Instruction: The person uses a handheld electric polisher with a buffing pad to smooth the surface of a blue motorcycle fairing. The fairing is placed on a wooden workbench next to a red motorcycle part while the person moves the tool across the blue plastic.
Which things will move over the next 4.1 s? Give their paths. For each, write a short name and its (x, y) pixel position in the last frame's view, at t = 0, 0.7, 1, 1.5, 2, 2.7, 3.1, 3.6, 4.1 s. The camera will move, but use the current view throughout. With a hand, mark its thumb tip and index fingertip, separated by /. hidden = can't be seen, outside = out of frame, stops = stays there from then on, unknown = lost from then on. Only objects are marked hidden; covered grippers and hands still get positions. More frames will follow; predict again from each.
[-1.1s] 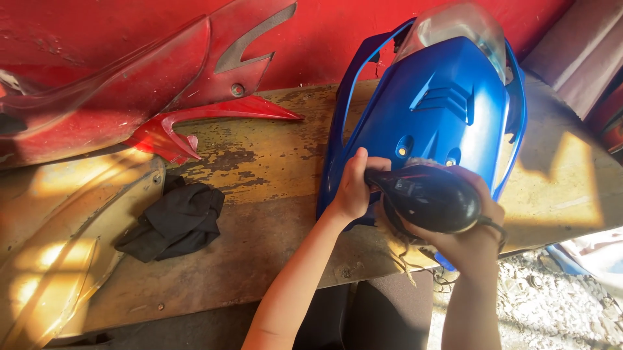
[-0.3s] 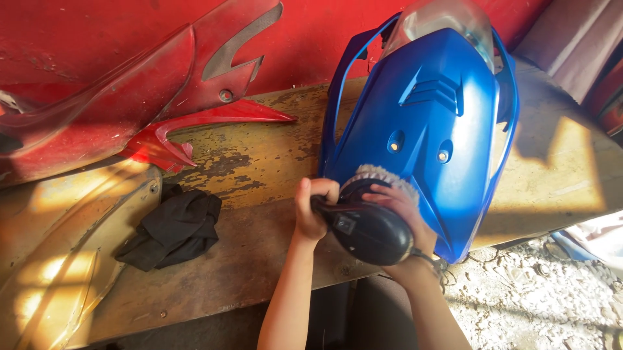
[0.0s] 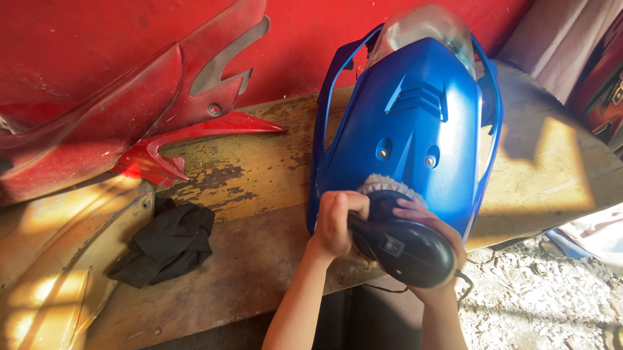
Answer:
black electric polisher with buffing pad: (401, 243) (490, 261) (474, 208) (465, 181) (468, 169) (462, 157) (444, 147) (420, 143) (405, 143)
left hand: (343, 191)/(353, 216) (474, 210)/(469, 227) (433, 168)/(433, 176) (423, 138)/(421, 147) (417, 113)/(417, 144) (417, 102)/(416, 134) (388, 91)/(393, 129) (361, 94)/(373, 133) (340, 100)/(356, 134)
right hand: (385, 255)/(424, 218) (456, 261)/(498, 237) (447, 220)/(507, 189) (439, 192)/(494, 162) (441, 181)/(496, 149) (424, 168)/(492, 137) (414, 166)/(472, 122) (390, 162)/(442, 118) (378, 162)/(417, 117)

